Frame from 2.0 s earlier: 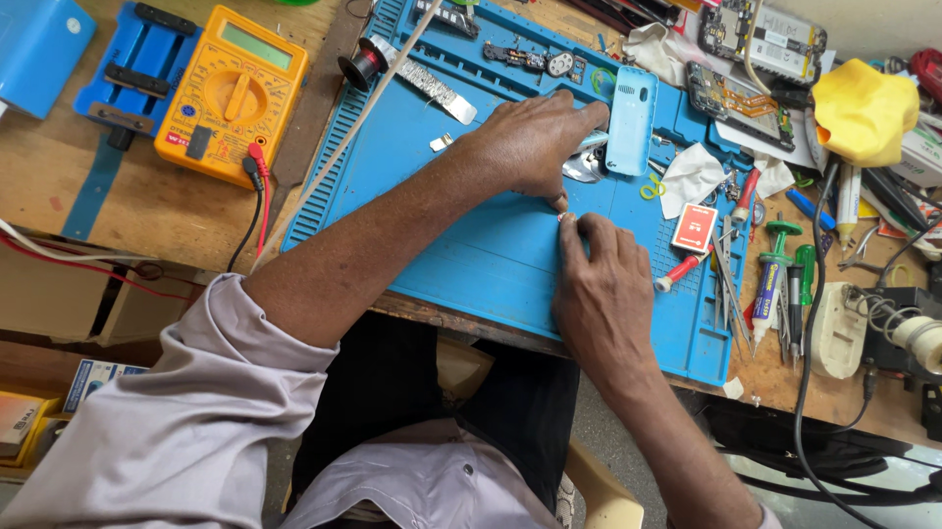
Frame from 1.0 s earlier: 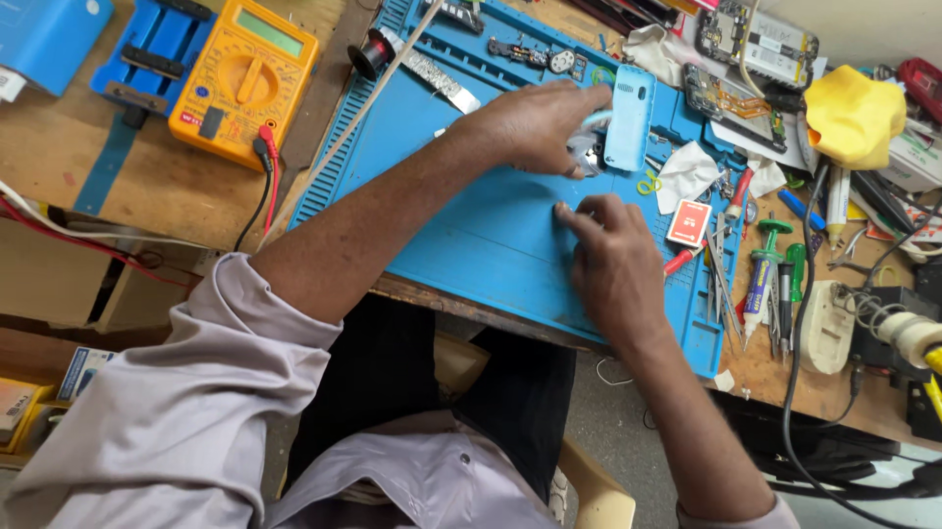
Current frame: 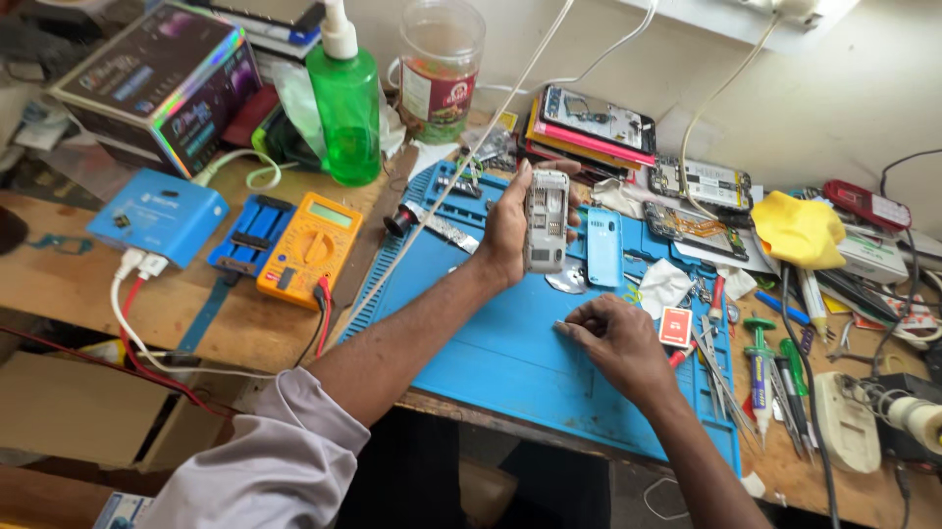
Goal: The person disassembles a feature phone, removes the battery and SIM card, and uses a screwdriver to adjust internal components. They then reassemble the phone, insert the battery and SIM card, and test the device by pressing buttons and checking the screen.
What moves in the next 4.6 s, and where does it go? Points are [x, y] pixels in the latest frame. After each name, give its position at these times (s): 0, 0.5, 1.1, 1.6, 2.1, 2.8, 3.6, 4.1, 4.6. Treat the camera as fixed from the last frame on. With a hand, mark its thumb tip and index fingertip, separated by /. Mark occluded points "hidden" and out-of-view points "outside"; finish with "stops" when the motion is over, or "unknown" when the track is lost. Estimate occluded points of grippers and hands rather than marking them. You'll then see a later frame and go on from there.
light blue feature phone: [546, 222] [555, 244] [559, 256] [561, 259] [561, 260] [559, 262] [560, 265] stops
small white SIM card: [558, 325] [588, 231] [561, 238] [560, 242] hidden hidden hidden hidden hidden
left hand: [523, 168]/[571, 174] [535, 184]/[579, 196] [544, 190]/[589, 207] [546, 192]/[592, 212] [549, 195]/[591, 214] [549, 197]/[592, 217] [555, 204]/[593, 222] [558, 207]/[593, 230] [561, 206]/[595, 231]
right hand: [568, 320]/[576, 318] [596, 249]/[594, 234] [567, 255]/[564, 241] [564, 258]/[558, 240] [562, 258]/[565, 239] [565, 258]/[564, 243] stops

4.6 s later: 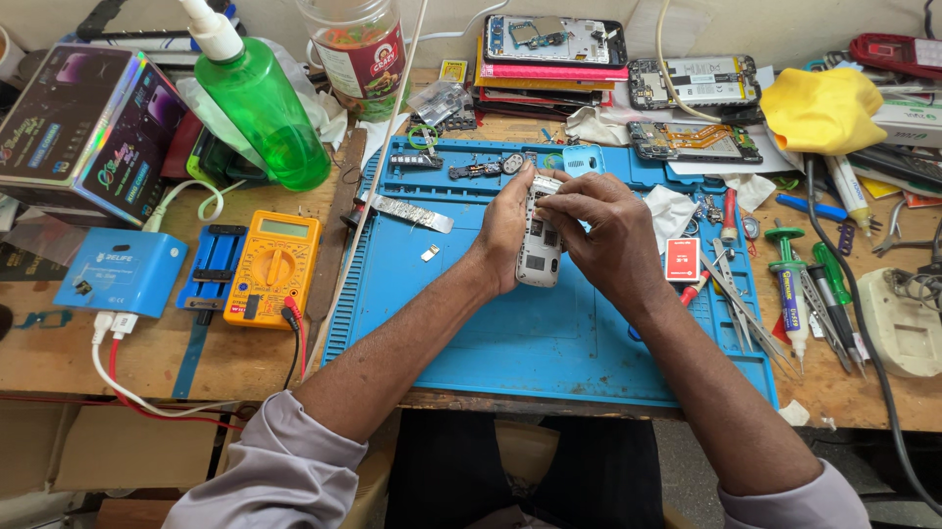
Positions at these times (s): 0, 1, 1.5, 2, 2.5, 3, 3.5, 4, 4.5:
light blue feature phone: [542, 232] [537, 228] [542, 231] [556, 174] [518, 181] [563, 232] stops
red phone battery: [681, 259] [681, 259] [681, 259] [681, 259] [681, 259] [675, 266] [665, 223] [560, 239] [552, 248]
left hand: [527, 162]/[570, 180] [518, 160]/[564, 175] [533, 154]/[574, 170] [533, 165]/[534, 154] [504, 145]/[514, 147] [573, 202]/[580, 205] [567, 196]/[575, 199] stops
right hand: [543, 216]/[540, 203] [542, 221]/[532, 201] [577, 200]/[572, 172] [603, 185]/[613, 153] [743, 192]/[743, 176] [655, 276]/[663, 229] [700, 213]/[687, 196] [579, 239]/[571, 218] [560, 243]/[554, 222]

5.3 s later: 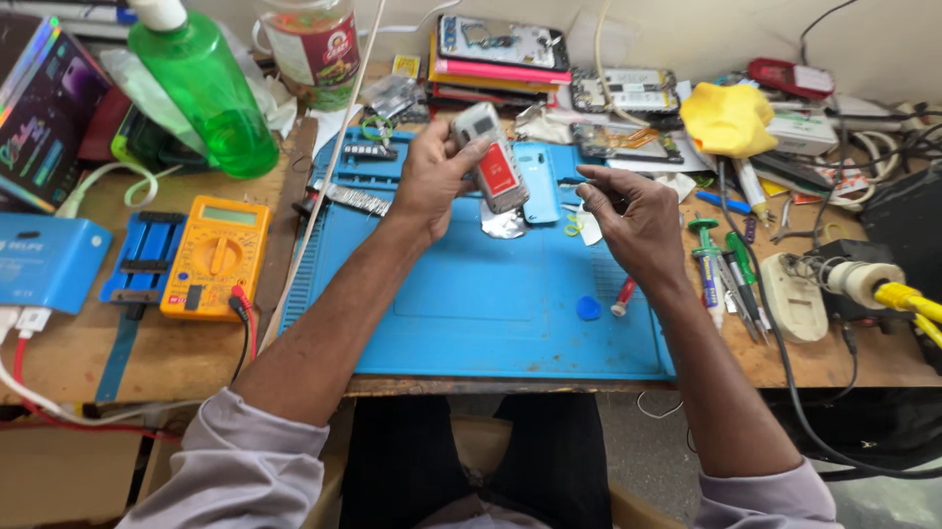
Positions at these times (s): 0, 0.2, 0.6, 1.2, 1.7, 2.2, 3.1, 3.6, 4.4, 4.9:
light blue feature phone: [490, 157] [504, 155] [528, 125] [524, 142] [531, 137] [530, 141] [524, 150] [526, 148] [531, 141] [529, 135]
left hand: [486, 139]/[482, 125] [500, 137]/[495, 118] [508, 131]/[503, 105] [518, 144]/[520, 126] [510, 134]/[526, 117] [518, 143]/[529, 126] [513, 149]/[521, 130] [515, 145]/[522, 127] [515, 139]/[526, 123] [513, 137]/[525, 120]
right hand: [571, 194]/[573, 171] [552, 196]/[556, 165] [539, 184]/[515, 177] [546, 164]/[526, 156] [546, 172]/[527, 164] [550, 165]/[529, 162] [546, 170]/[527, 165] [550, 169]/[530, 160] stops

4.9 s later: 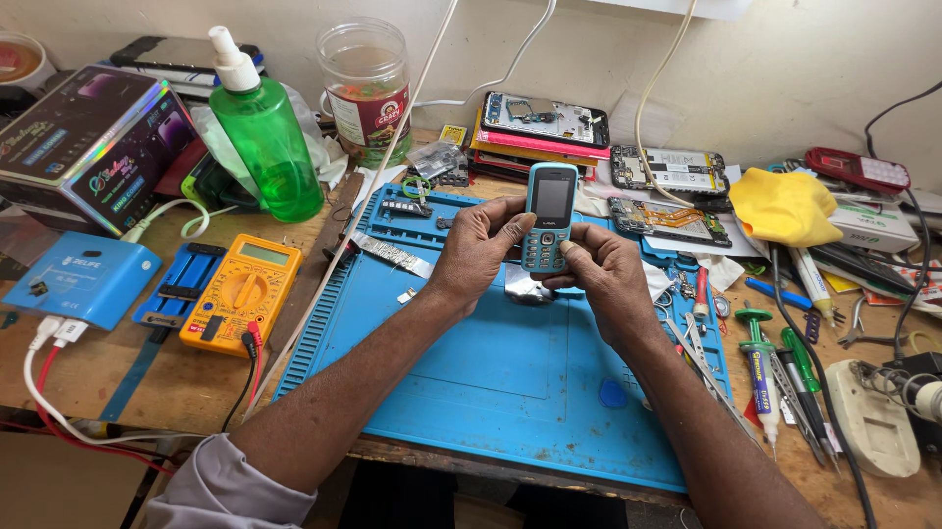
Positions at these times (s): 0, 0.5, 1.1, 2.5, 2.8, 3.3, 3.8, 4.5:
light blue feature phone: [549, 217] [550, 226] [555, 236] [530, 276] [502, 298] [473, 347] [479, 349] [482, 344]
red phone battery: hidden hidden hidden hidden [509, 292] [483, 347] [490, 348] [491, 344]
red and white precision screwdriver: hidden hidden [635, 389] [635, 389] [635, 389] [631, 363] [574, 265] [559, 274]
left hand: [532, 219]/[545, 204] [535, 222]/[549, 208] [537, 232]/[546, 213] [497, 274]/[497, 239] [476, 311]/[484, 294] [434, 365]/[460, 329] [462, 378]/[467, 322] [449, 370]/[450, 312]
right hand: [564, 244]/[547, 237] [567, 241]/[548, 236] [582, 226]/[576, 219] [542, 266]/[541, 244] [629, 228]/[624, 220] [631, 353]/[629, 337] [597, 252]/[619, 216] [578, 256]/[607, 228]

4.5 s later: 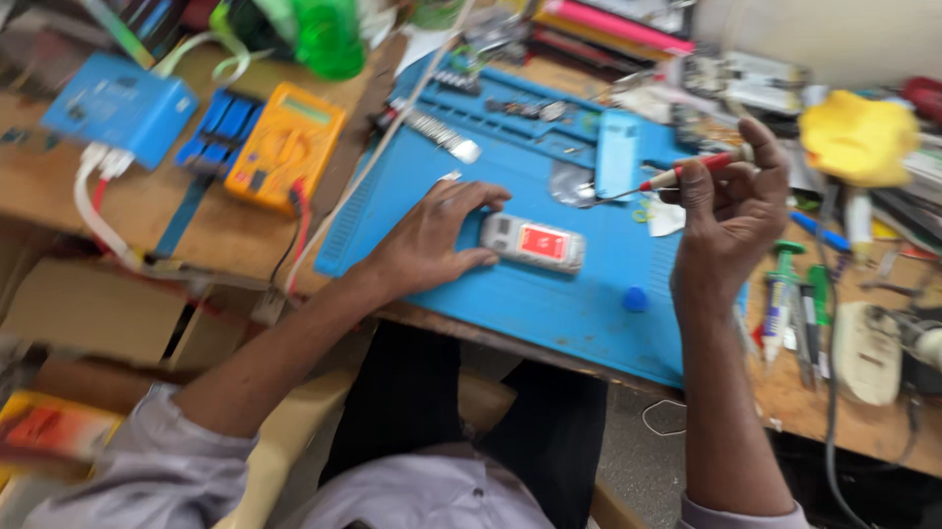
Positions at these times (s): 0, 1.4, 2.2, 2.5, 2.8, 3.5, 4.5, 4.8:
red and white precision screwdriver: [689, 172] [530, 168] [484, 183] [485, 183] [487, 184] [492, 180] [502, 170] [525, 156]
right hand: [670, 160]/[715, 130] [545, 156]/[578, 118] [502, 198]/[506, 150] [504, 193]/[513, 145] [506, 193]/[517, 144] [506, 194]/[519, 147] [506, 182]/[501, 129] [506, 187]/[506, 132]

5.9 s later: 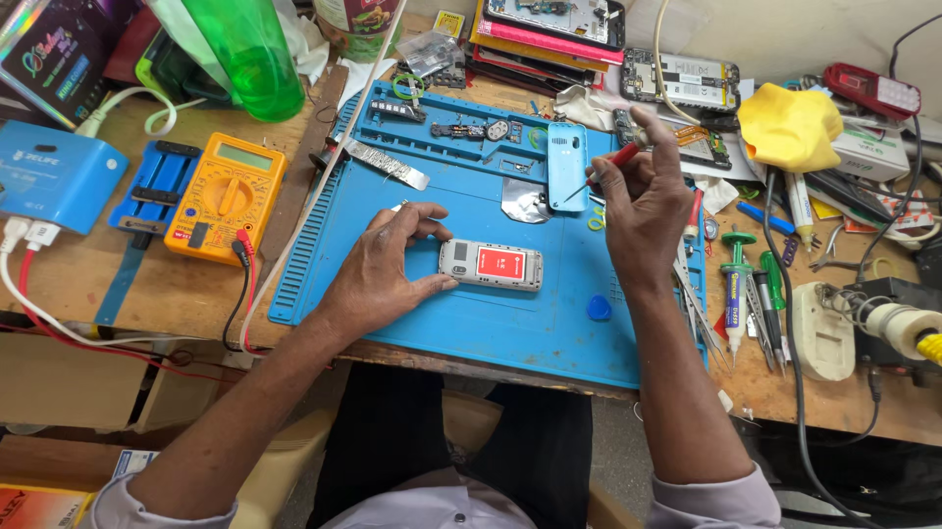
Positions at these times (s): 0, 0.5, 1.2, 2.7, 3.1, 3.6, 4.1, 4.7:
red and white precision screwdriver: [614, 163] [616, 163] [590, 189] [498, 234] [500, 232] [495, 235] [478, 230] [461, 237]
left hand: [453, 286]/[441, 217] [453, 286]/[446, 217] [443, 281]/[451, 223] [438, 273]/[454, 241] stops
right hand: [599, 162]/[640, 106] [603, 161]/[643, 110] [561, 192]/[612, 147] [483, 238]/[510, 191] [484, 239]/[513, 190] [478, 240]/[505, 192] [465, 245]/[479, 185] [442, 254]/[450, 195]

